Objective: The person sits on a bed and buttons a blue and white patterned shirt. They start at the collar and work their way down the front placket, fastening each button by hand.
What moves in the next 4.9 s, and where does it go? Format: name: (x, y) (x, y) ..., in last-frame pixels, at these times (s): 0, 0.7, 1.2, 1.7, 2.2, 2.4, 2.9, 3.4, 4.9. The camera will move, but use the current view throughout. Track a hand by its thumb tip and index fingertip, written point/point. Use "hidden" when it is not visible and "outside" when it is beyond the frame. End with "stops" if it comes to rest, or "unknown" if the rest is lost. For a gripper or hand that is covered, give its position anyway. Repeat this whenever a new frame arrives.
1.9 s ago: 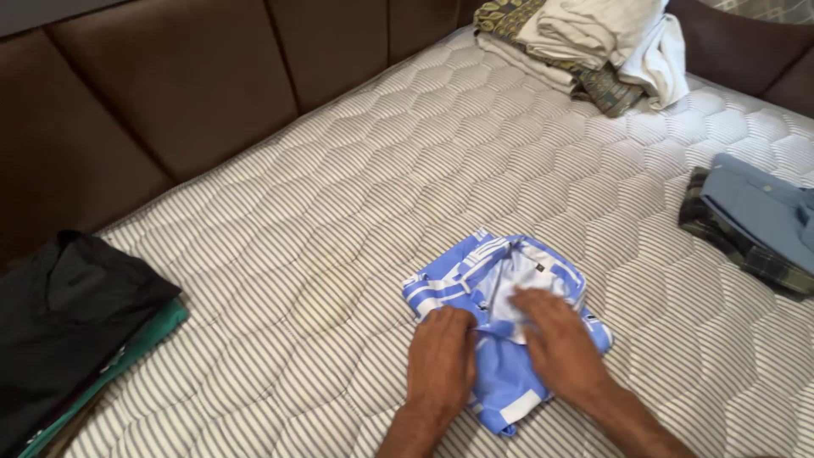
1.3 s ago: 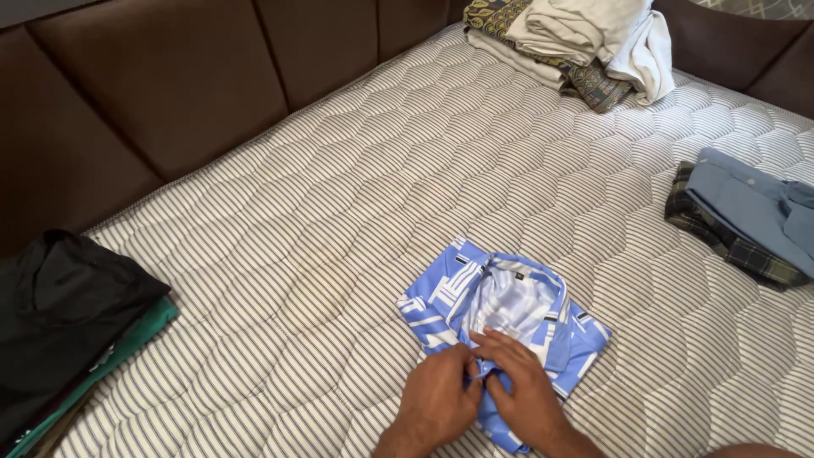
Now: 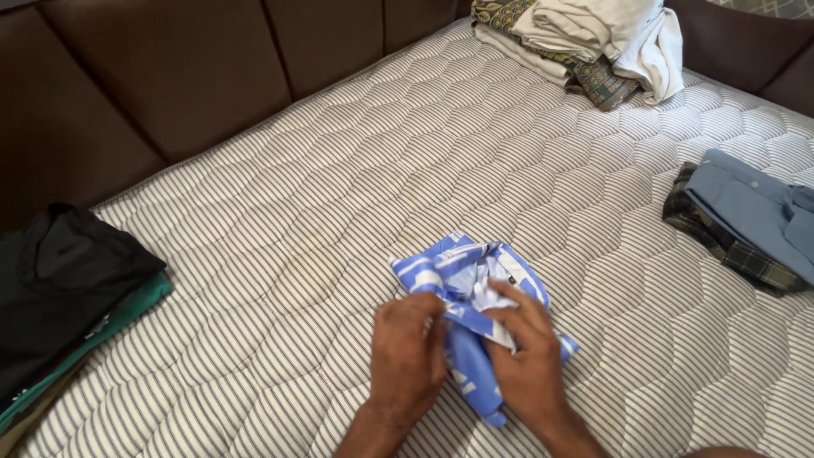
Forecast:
blue and white patterned shirt: (476, 321) (436, 334) (435, 339) (442, 272) (453, 281) (445, 286) (444, 286) (446, 286) (470, 267)
left hand: (443, 321)/(442, 308) (432, 312)/(434, 300) (412, 346)/(414, 343) (498, 235)/(504, 220) (512, 277)/(504, 278) (509, 279)/(504, 282) (508, 271)/(501, 275) (506, 277)/(501, 278) (550, 275)/(541, 268)
right hand: (489, 332)/(483, 314) (590, 291)/(581, 267) (542, 339)/(537, 294) (607, 281)/(622, 249) (532, 287)/(527, 267) (524, 284)/(522, 267) (517, 281)/(518, 269) (521, 280)/(520, 267) (603, 261)/(589, 260)

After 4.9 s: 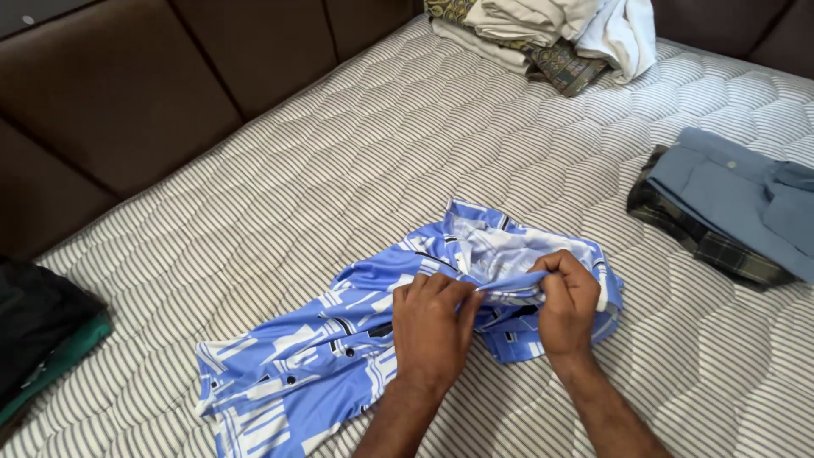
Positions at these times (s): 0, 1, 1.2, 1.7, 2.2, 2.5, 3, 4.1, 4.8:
blue and white patterned shirt: (401, 293) (391, 312) (395, 317) (404, 314) (397, 313) (395, 309) (392, 307) (401, 294) (395, 305)
left hand: (480, 300)/(473, 292) (460, 323)/(452, 303) (464, 322)/(463, 312) (464, 316)/(464, 301) (462, 313)/(454, 314) (457, 310)/(453, 308) (453, 318)/(460, 298) (454, 315)/(443, 311) (464, 317)/(454, 311)
right hand: (550, 278)/(534, 277) (480, 312)/(475, 299) (479, 326)/(481, 308) (482, 324)/(481, 314) (484, 316)/(479, 301) (474, 326)/(473, 304) (479, 312)/(474, 300) (477, 316)/(473, 299) (474, 318)/(467, 295)

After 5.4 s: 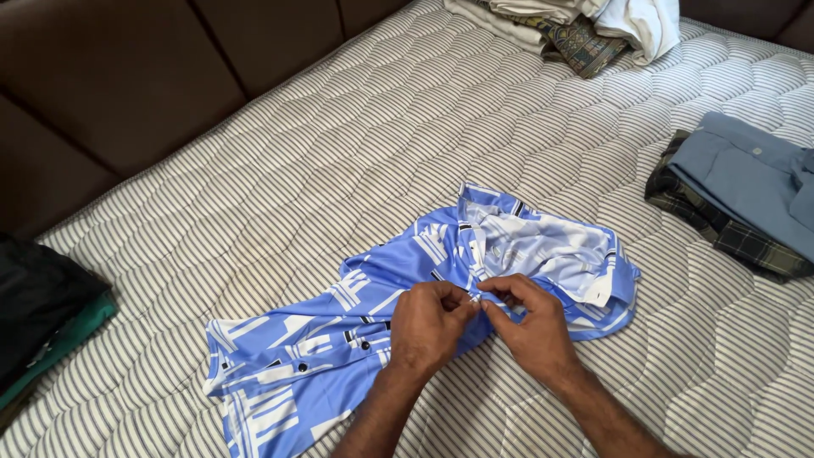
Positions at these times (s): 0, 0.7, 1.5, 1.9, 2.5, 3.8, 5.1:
blue and white patterned shirt: (402, 290) (447, 297) (452, 296) (458, 295) (452, 295) (449, 299) (457, 277)
left hand: (477, 306)/(465, 306) (439, 306)/(437, 294) (458, 295)/(449, 292) (451, 298)/(445, 296) (452, 302)/(443, 303) (451, 318)/(441, 319) (453, 279)/(448, 267)
right hand: (485, 306)/(482, 286) (513, 277)/(509, 262) (465, 307)/(464, 285) (461, 313)/(465, 292) (464, 314)/(459, 294) (464, 320)/(463, 304) (471, 280)/(467, 280)

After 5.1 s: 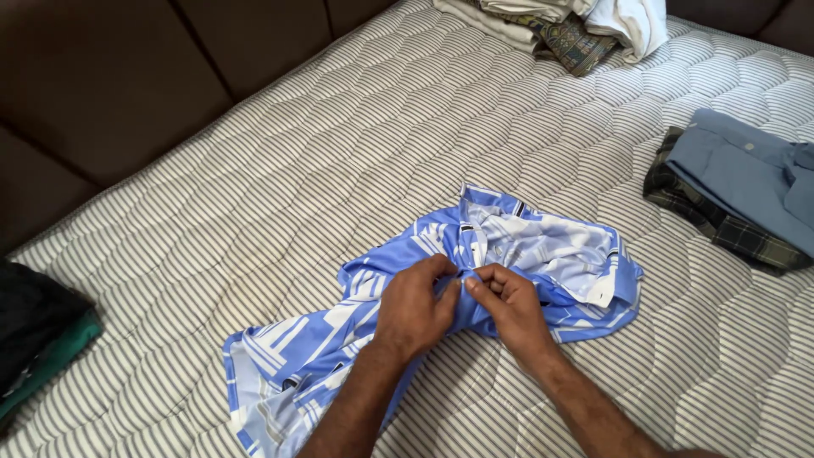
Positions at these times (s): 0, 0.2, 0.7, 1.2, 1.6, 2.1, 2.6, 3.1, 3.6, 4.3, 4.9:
blue and white patterned shirt: (458, 280) (458, 286) (460, 288) (401, 280) (418, 303) (423, 303) (423, 289) (426, 297) (421, 295) (391, 306) (381, 311)
left hand: (455, 283)/(449, 271) (454, 283)/(444, 279) (435, 300)/(443, 285) (350, 262)/(343, 260) (348, 359)/(345, 345) (345, 319)/(342, 318) (340, 311)/(338, 310) (340, 315)/(335, 311) (335, 308)/(331, 303) (367, 320)/(358, 313) (365, 333)/(365, 319)
right hand: (472, 282)/(468, 283) (472, 288)/(467, 289) (518, 270)/(516, 256) (416, 288)/(404, 272) (359, 336)/(352, 325) (364, 320)/(361, 307) (374, 318)/(370, 312) (372, 316)/(369, 309) (380, 316)/(379, 307) (398, 274)/(398, 263) (387, 306)/(371, 277)

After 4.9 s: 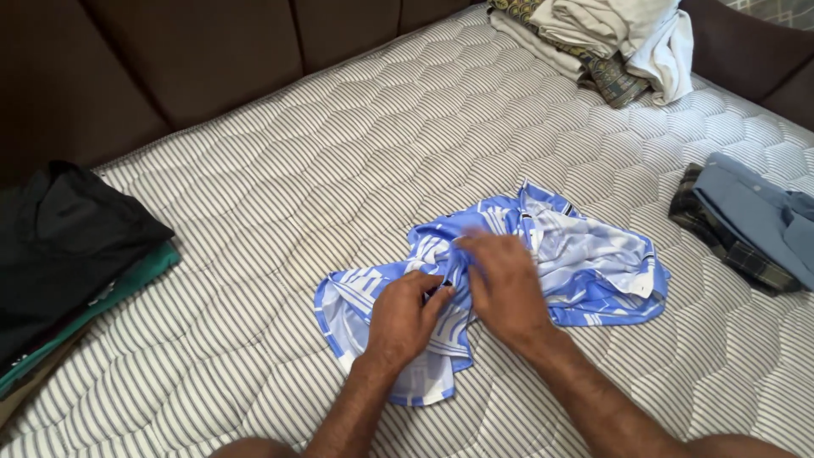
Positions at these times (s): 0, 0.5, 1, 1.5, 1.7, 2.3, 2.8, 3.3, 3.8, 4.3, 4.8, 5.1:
blue and white patterned shirt: (464, 274) (485, 269) (488, 272) (490, 273) (488, 271) (490, 271) (488, 270) (489, 272) (488, 271) (480, 277) (516, 289) (464, 267)
left hand: (449, 291)/(442, 281) (438, 296)/(427, 292) (435, 299)/(428, 296) (439, 298)/(428, 298) (437, 297)/(426, 300) (435, 289)/(428, 291) (438, 300)/(431, 292) (440, 302)/(436, 298) (432, 297)/(427, 295) (348, 270)/(337, 264) (496, 379)/(498, 362) (474, 342)/(473, 317)
right hand: (471, 270)/(463, 243) (437, 294)/(436, 286) (442, 302)/(439, 290) (439, 300)/(438, 295) (439, 305)/(437, 298) (440, 307)/(438, 296) (441, 303)/(439, 295) (445, 299)/(441, 297) (439, 310)/(438, 297) (509, 298)/(526, 260) (528, 258)/(552, 229) (434, 238)/(418, 225)

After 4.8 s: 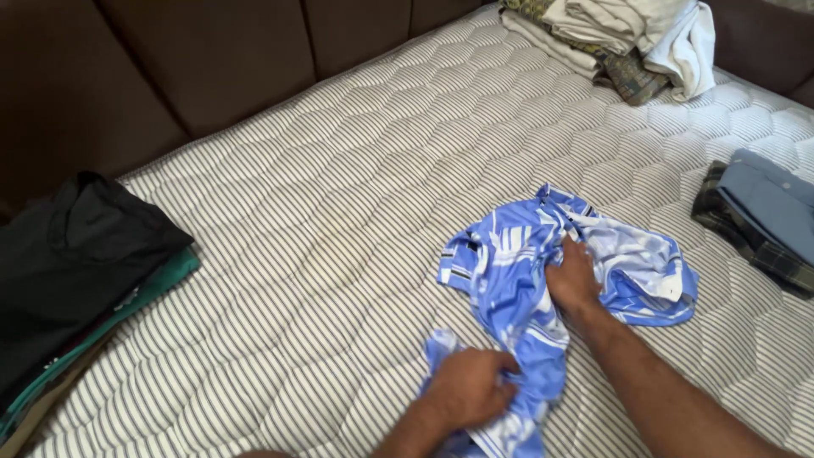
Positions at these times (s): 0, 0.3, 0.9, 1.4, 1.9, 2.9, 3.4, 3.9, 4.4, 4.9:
blue and white patterned shirt: (528, 299) (473, 278) (453, 273) (483, 273) (473, 276) (490, 359) (497, 351) (487, 349) (493, 348) (479, 357)
left hand: (509, 393)/(511, 375) (485, 355)/(483, 328) (427, 307)/(409, 247) (352, 354)/(363, 331) (459, 310)/(451, 263) (445, 327)/(424, 287) (451, 338)/(444, 315) (442, 317)/(428, 317) (452, 318)/(430, 310) (453, 317)/(438, 310)
right hand: (539, 267)/(564, 237) (443, 249)/(427, 236) (482, 373)/(507, 301) (626, 292)/(602, 272) (467, 248)/(481, 217) (503, 308)/(501, 320) (495, 269)/(492, 269) (472, 296)/(480, 286) (481, 302)/(483, 297) (457, 311)/(454, 285)

